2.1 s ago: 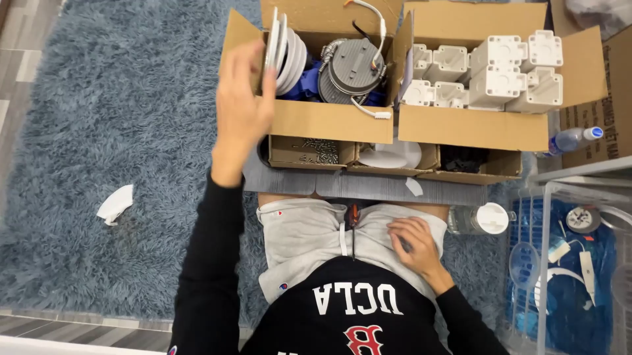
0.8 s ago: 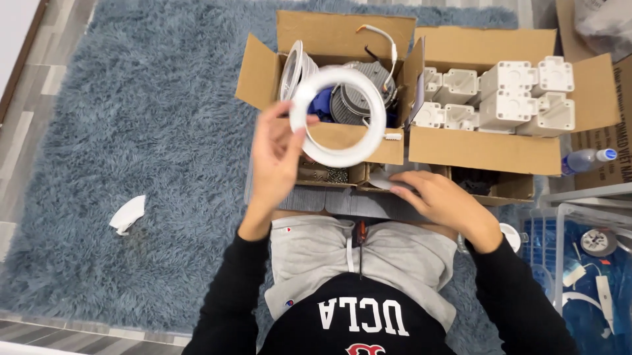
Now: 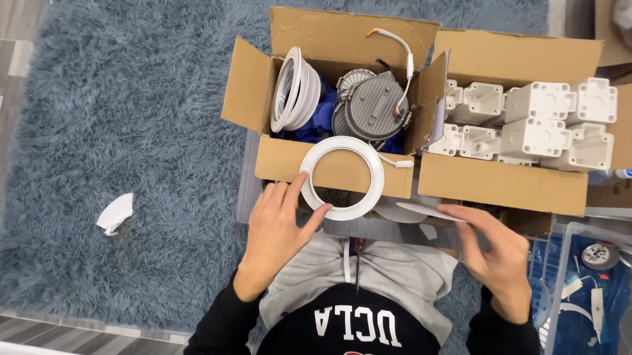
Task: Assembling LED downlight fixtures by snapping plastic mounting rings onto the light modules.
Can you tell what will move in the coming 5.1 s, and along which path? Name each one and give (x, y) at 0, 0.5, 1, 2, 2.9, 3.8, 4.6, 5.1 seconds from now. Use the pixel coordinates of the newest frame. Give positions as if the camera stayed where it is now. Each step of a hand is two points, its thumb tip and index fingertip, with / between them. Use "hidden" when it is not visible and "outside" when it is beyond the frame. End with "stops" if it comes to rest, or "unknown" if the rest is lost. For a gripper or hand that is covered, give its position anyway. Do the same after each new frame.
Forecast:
frosted diffuser disc: (430, 211) (385, 212) (364, 190) (344, 172) (344, 172) (344, 172) hidden hidden
gray ribbed LED module with wire: (378, 106) (378, 106) (378, 106) (378, 106) (406, 97) (396, 238) (349, 175) (346, 171)
left hand: (328, 206)/(304, 175) (398, 244)/(391, 202) (378, 227)/(368, 175) (366, 189)/(358, 131) (426, 150)/(402, 48) (357, 289)/(332, 239) (326, 187)/(328, 153) (326, 181)/(328, 151)
right hand: (459, 220)/(447, 211) (412, 216)/(414, 203) (408, 203)/(402, 186) (430, 196)/(419, 185) (406, 183)/(423, 153) (439, 246)/(436, 213) (371, 190)/(376, 162) (365, 187)/(371, 159)

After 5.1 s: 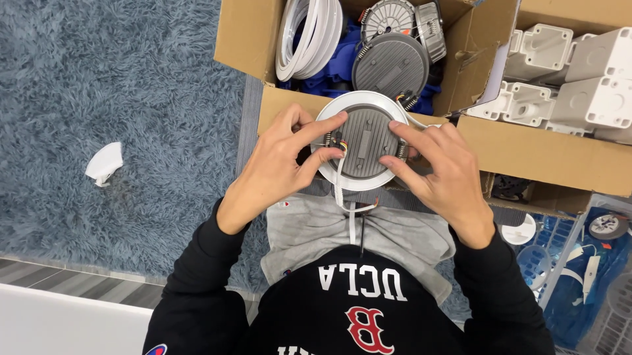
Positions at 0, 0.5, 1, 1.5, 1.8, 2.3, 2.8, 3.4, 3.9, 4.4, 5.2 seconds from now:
large white mounting ring: (361, 140) (362, 140) (361, 139) (367, 139) (417, 184) (442, 221) (433, 202) (455, 197) (516, 225) outside (557, 235)
gray ribbed LED module with wire: (363, 141) (364, 142) (364, 141) (369, 143) (391, 188) (429, 240) (422, 218) (444, 204) (554, 231) outside hidden
left hand: (339, 151)/(344, 116) (340, 154)/(343, 119) (348, 171)/(372, 129) (386, 175)/(384, 112) (400, 230)/(410, 146) (424, 291)/(445, 186) (407, 265)/(436, 175) (439, 256)/(462, 175) (449, 291)/(460, 167) (451, 280)/(475, 238) (460, 281)/(471, 260)
right hand: (382, 160)/(393, 127) (380, 161)/(392, 129) (380, 160)/(390, 126) (389, 173)/(402, 134) (407, 272)/(464, 154) (423, 304)/(501, 192) (432, 256)/(461, 140) (473, 196)/(416, 125) (570, 308)/(582, 172) outside (620, 236)/outside

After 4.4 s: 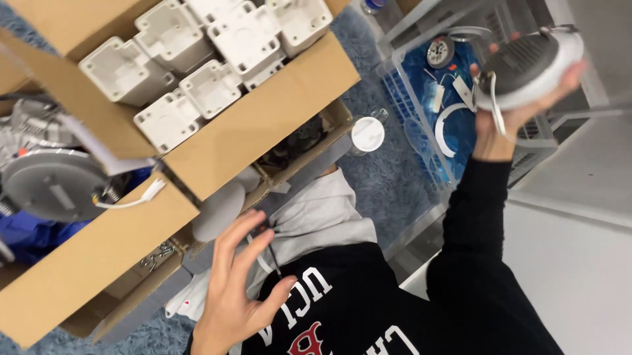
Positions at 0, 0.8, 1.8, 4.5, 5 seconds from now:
large white mounting ring: (538, 74) (420, 94) stops
white plastic trim ring: (474, 35) (467, 35) (437, 63) (379, 112) (379, 112)
left hand: (294, 277)/(272, 233) (319, 254)/(313, 229) (339, 247)/(337, 225) outside outside
right hand: (578, 71)/(529, 30) (450, 51)/(467, 37) (442, 62)/(443, 63) (403, 60)/(383, 51) (231, 243)/(216, 213)

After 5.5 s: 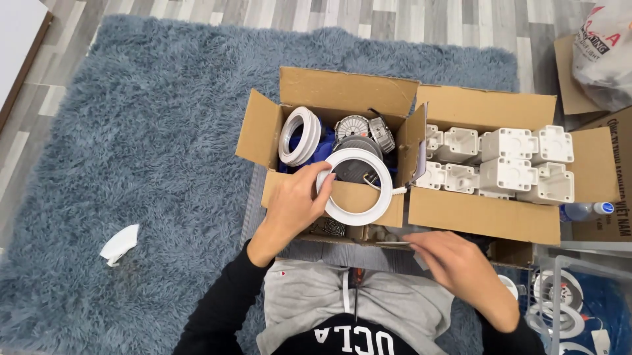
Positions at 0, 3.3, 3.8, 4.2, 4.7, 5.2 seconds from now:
large white mounting ring: (354, 186) (353, 191) (352, 191) (348, 195) (353, 191) (340, 183)
frosted diffuser disc: (395, 243) (353, 194) (352, 192) (349, 195) (355, 193) (348, 180)
gray ribbed LED module with wire: (357, 160) (357, 160) (354, 146) (367, 152) (438, 131) (370, 222)
left hand: (330, 178)/(328, 165) (367, 221)/(356, 186) (363, 220)/(354, 181) (358, 225)/(351, 187) (365, 221)/(355, 183) (366, 254)/(358, 195)
right hand: (413, 254)/(406, 240) (534, 338)/(517, 314) (354, 154)/(354, 138) (368, 150)/(371, 132) (458, 132)/(475, 113) (374, 210)/(368, 189)

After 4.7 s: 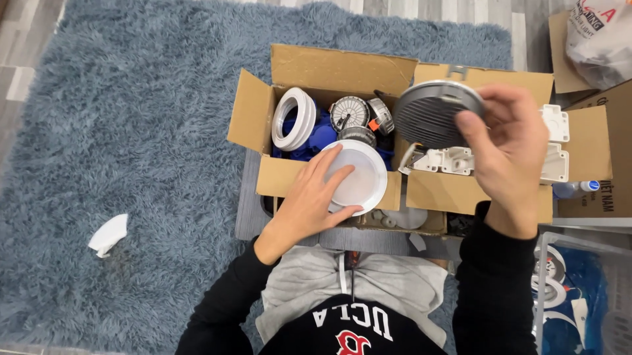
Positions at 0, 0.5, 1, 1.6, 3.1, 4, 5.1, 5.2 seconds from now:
large white mounting ring: (351, 177) (341, 172) (341, 172) (346, 171) (350, 174) (396, 218) (423, 233) (434, 238)
frosted diffuser disc: (352, 178) (345, 166) hidden hidden hidden hidden hidden hidden
gray ribbed LED module with wire: (437, 114) (369, 208) (343, 159) (355, 173) (351, 176) (372, 220) (400, 238) (406, 241)
left hand: (362, 207)/(351, 168) (365, 241)/(357, 182) (326, 160)/(322, 135) (343, 178)/(339, 153) (354, 197)/(351, 153) (383, 256)/(387, 179) (408, 284)/(409, 210) (414, 293)/(419, 221)
right hand: (459, 115)/(476, 95) (372, 197)/(366, 175) (383, 179)/(377, 146) (378, 175)/(374, 157) (362, 198)/(365, 167) (385, 289)/(412, 185) (418, 302)/(419, 188) (428, 309)/(421, 199)

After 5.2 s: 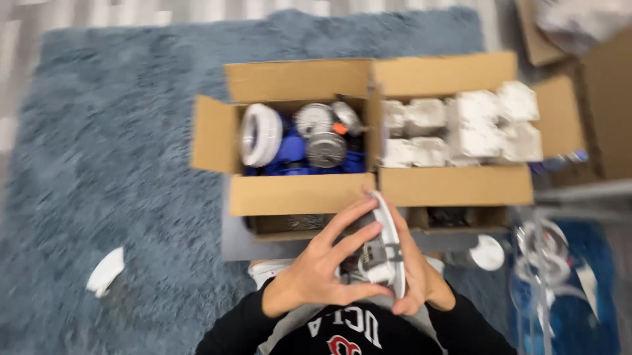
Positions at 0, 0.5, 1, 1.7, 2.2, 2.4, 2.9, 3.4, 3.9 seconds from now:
large white mounting ring: (391, 245) outside (613, 255) (581, 248) stops
frosted diffuser disc: hidden hidden (614, 254) (581, 248) stops
gray ribbed LED module with wire: (371, 248) outside hidden hidden hidden hidden hidden hidden hidden
small white mounting ring: (257, 135) (257, 135) (257, 135) (257, 135) (255, 131) (254, 133) (291, 187) (309, 193) (320, 195)
left hand: (388, 300)/(380, 227) (408, 305)/(418, 276) (414, 315)/(425, 291) (377, 275)/(382, 256) (273, 141)/(258, 114) (268, 145)/(261, 117) (286, 198)/(280, 177) (304, 206)/(288, 185) (314, 211)/(294, 192)
right hand: (400, 316)/(384, 202) outside (583, 240)/outside (628, 249)/outside (583, 202)/(599, 181) (444, 203)/(449, 190) (334, 265)/(331, 241) (372, 268)/(367, 248) (381, 247)/(387, 221)

